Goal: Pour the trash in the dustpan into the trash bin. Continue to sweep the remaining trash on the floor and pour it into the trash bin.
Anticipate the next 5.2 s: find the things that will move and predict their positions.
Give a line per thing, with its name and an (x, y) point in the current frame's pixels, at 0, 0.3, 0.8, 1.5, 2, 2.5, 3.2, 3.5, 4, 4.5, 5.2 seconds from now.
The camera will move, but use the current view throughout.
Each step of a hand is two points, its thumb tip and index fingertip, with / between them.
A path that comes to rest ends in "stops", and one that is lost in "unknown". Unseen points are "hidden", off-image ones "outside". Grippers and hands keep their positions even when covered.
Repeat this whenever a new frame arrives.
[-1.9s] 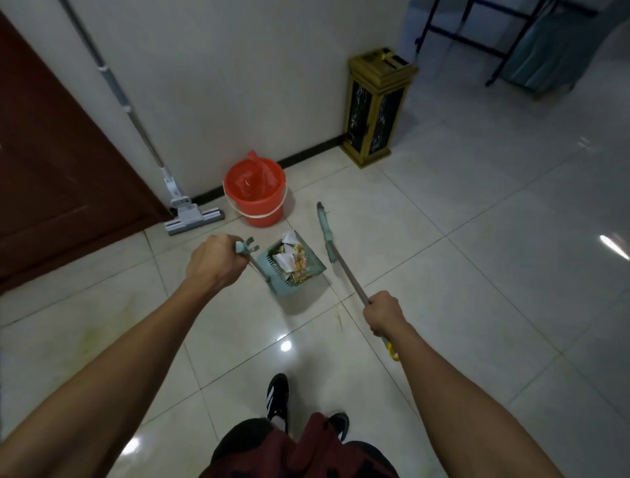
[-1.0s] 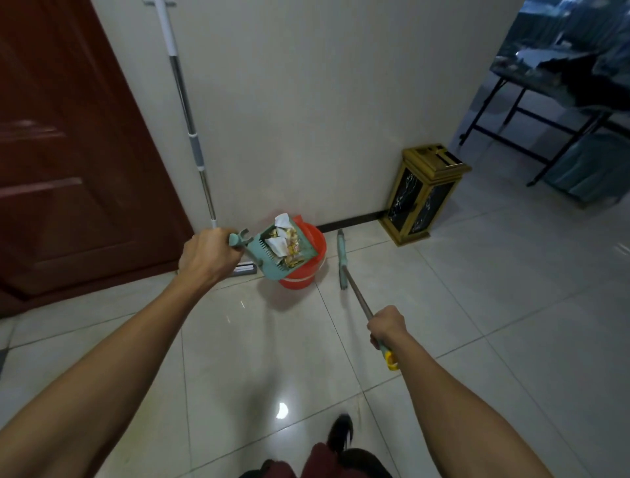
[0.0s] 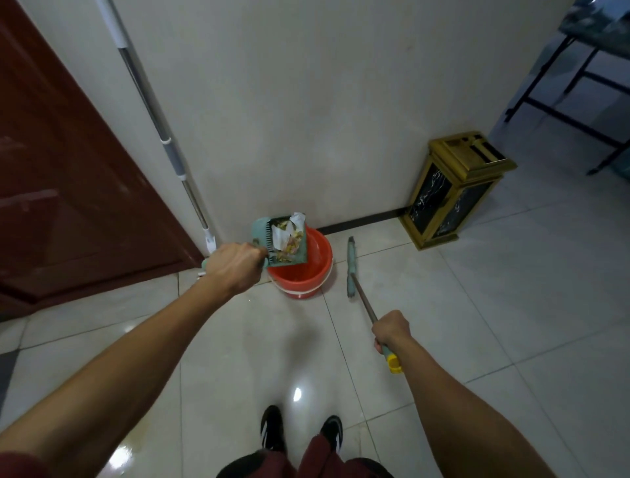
green long-handled dustpan: (268, 241) (274, 234) (280, 233) (291, 238) (292, 233) (289, 241) (293, 261) (284, 279) (247, 401) outside outside
green broom with yellow tip: (361, 294) (361, 293) (357, 288) (359, 292) (364, 292) (362, 300) (361, 314) (357, 328) (343, 418) outside outside
pile of paper and food scraps: (287, 238) (299, 239) (294, 258) (300, 253) (317, 274) (317, 274) hidden hidden hidden hidden hidden
left hand: (259, 259)/(264, 253) (268, 256)/(269, 255) (273, 273)/(279, 270) (294, 287)/(295, 283) (295, 280)/(298, 278) (293, 285)/(294, 285) (300, 312)/(298, 306) (271, 298)/(276, 293) (214, 422)/(219, 404) outside outside
right hand: (378, 332)/(378, 334) (376, 328)/(377, 330) (374, 325)/(373, 327) (375, 328)/(374, 330) (380, 331)/(380, 331) (379, 337)/(379, 337) (378, 351)/(379, 351) (377, 368)/(376, 368) (373, 477)/outside outside outside

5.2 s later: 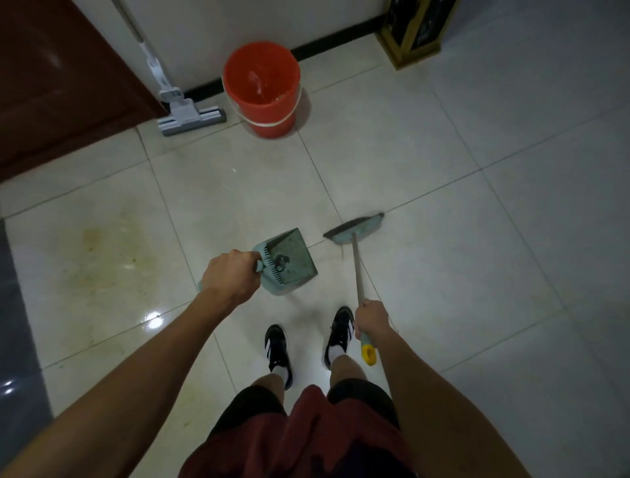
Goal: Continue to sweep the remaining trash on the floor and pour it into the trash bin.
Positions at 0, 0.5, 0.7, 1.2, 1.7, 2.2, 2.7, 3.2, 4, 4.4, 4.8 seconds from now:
green long-handled dustpan: (282, 262) (277, 277) (281, 283) (290, 265) (305, 261) (287, 267) (273, 272) (253, 274) (257, 259) (272, 178) (231, 56)
green broom with yellow tip: (357, 266) (339, 308) (348, 305) (377, 298) (340, 295) (349, 283) (314, 293) (320, 288) (338, 248) (369, 198) (348, 135)
left hand: (258, 265)/(257, 265) (252, 276)/(256, 275) (259, 275)/(259, 276) (268, 256)/(269, 257) (282, 249)/(283, 249) (262, 257)/(262, 254) (249, 259)/(247, 259) (227, 261)/(224, 262) (221, 240)/(218, 237) (218, 164)/(217, 164) (169, 43)/(170, 39)
right hand: (357, 320)/(355, 318) (343, 359)/(336, 362) (349, 367)/(342, 367) (372, 362)/(367, 362) (348, 361)/(346, 353) (357, 354)/(356, 346) (333, 362)/(335, 347) (333, 351)/(334, 346) (348, 307)/(347, 303) (379, 242)/(378, 243) (361, 170)/(361, 172)

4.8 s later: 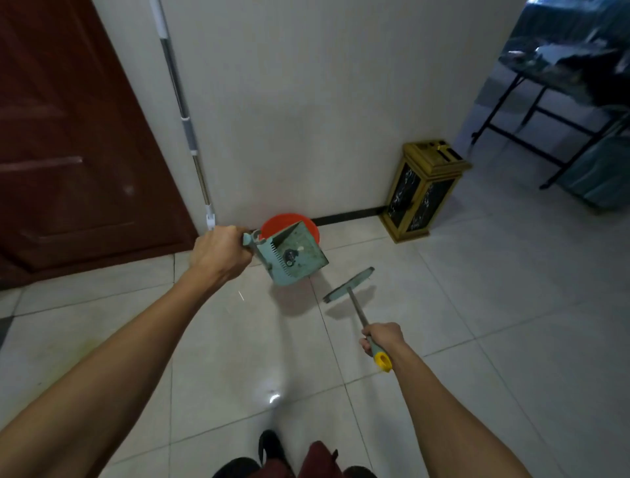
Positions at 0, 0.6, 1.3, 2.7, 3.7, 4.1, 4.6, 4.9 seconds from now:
green long-handled dustpan: (286, 255) (282, 180) (320, 184) (258, 425) (332, 470) (318, 460) (303, 458) outside
green broom with yellow tip: (357, 307) (347, 255) (369, 250) (328, 374) (365, 386) (346, 358) (334, 420) (325, 407)
left hand: (251, 245)/(251, 241) (265, 190)/(268, 189) (323, 212)/(322, 213) (258, 473)/(249, 455) outside outside outside outside
right hand: (366, 337)/(366, 340) (359, 281)/(360, 282) (379, 270)/(379, 274) (363, 385)/(366, 390) (409, 396)/(396, 395) (398, 374)/(389, 369) (398, 424)/(390, 422) (391, 411)/(382, 406)

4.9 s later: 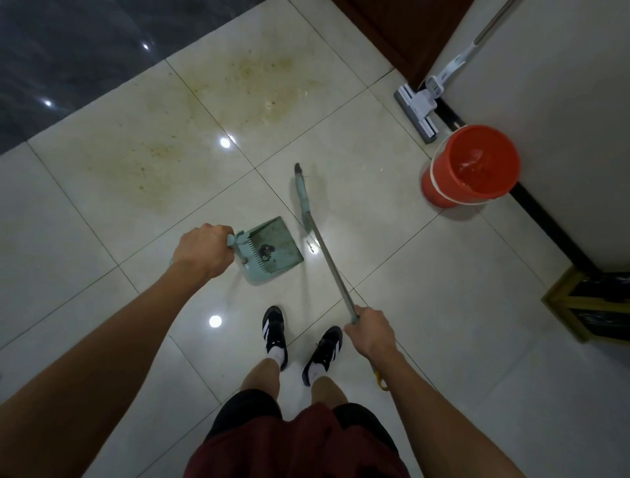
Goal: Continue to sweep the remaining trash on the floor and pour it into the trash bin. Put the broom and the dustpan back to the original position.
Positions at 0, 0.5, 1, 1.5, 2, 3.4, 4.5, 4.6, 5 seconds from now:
green long-handled dustpan: (265, 252) (253, 251) (228, 251) (220, 253) (246, 233) outside outside outside outside
green broom with yellow tip: (328, 258) (308, 281) (321, 278) (278, 268) (333, 250) (562, 291) (545, 290) (548, 293) (598, 318)
left hand: (227, 245)/(229, 246) (227, 256)/(229, 252) (202, 258)/(206, 252) (194, 258)/(203, 248) (221, 219)/(224, 220) outside (605, 188)/(595, 193) (619, 190)/(609, 192) outside
right hand: (352, 324)/(352, 315) (332, 342)/(330, 339) (341, 335)/(344, 333) (305, 331)/(306, 323) (350, 307)/(353, 298) (549, 319)/(541, 321) (533, 318)/(525, 321) (537, 323)/(527, 325) (579, 350)/(565, 352)

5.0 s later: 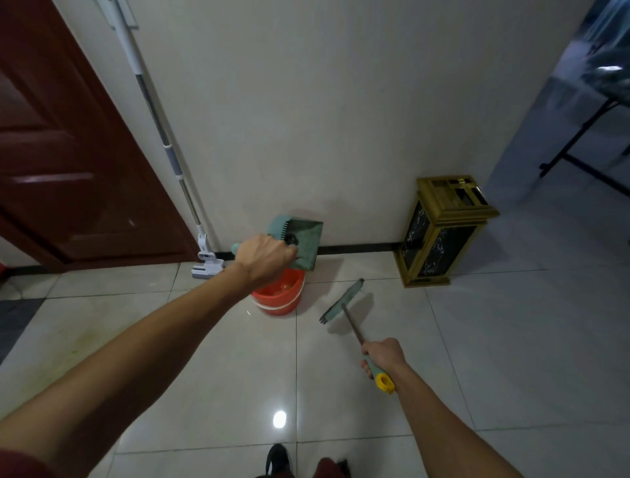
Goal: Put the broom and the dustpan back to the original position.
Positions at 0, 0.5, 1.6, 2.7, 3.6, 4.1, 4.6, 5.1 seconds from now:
green long-handled dustpan: (291, 241) (336, 267) (339, 260) (341, 266) (341, 266) (337, 265) (340, 271) (345, 270)
green broom with yellow tip: (352, 323) (393, 297) (392, 192) (367, 179) (362, 196) (358, 183) stops
left hand: (285, 252)/(285, 249) (324, 250)/(325, 250) (347, 204)/(347, 205) (354, 223)/(356, 221) (352, 229)/(363, 221) (351, 211)/(356, 207) (346, 205)/(349, 199) (353, 200)/(348, 198)
right hand: (365, 353)/(367, 359) (404, 333)/(403, 337) (401, 221)/(400, 228) (371, 209)/(374, 212) (373, 207)/(374, 212) (388, 220)/(390, 227) (388, 213)/(390, 217) (379, 203)/(376, 200)

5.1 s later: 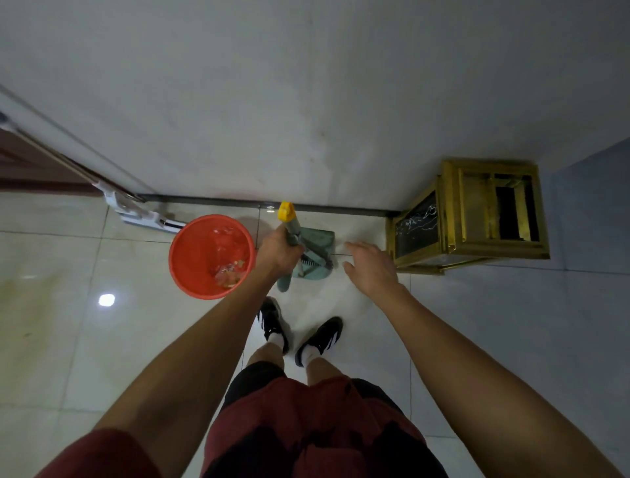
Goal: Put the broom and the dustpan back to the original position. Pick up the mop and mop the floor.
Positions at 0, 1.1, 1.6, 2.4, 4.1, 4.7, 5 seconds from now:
green long-handled dustpan: (310, 256) (292, 258) stops
green broom with yellow tip: (298, 237) (321, 230) stops
white sponge mop with metal pole: (93, 179) (93, 179) (93, 179) (93, 179) (76, 304) (118, 363) (124, 369)
left hand: (301, 246)/(296, 234) outside outside outside outside (53, 374)/(63, 371) (65, 380)/(68, 379)
right hand: (346, 261)/(346, 244) (97, 349)/(109, 325) (30, 262)/(43, 252) outside outside outside/(14, 422) (24, 446)/(29, 435)

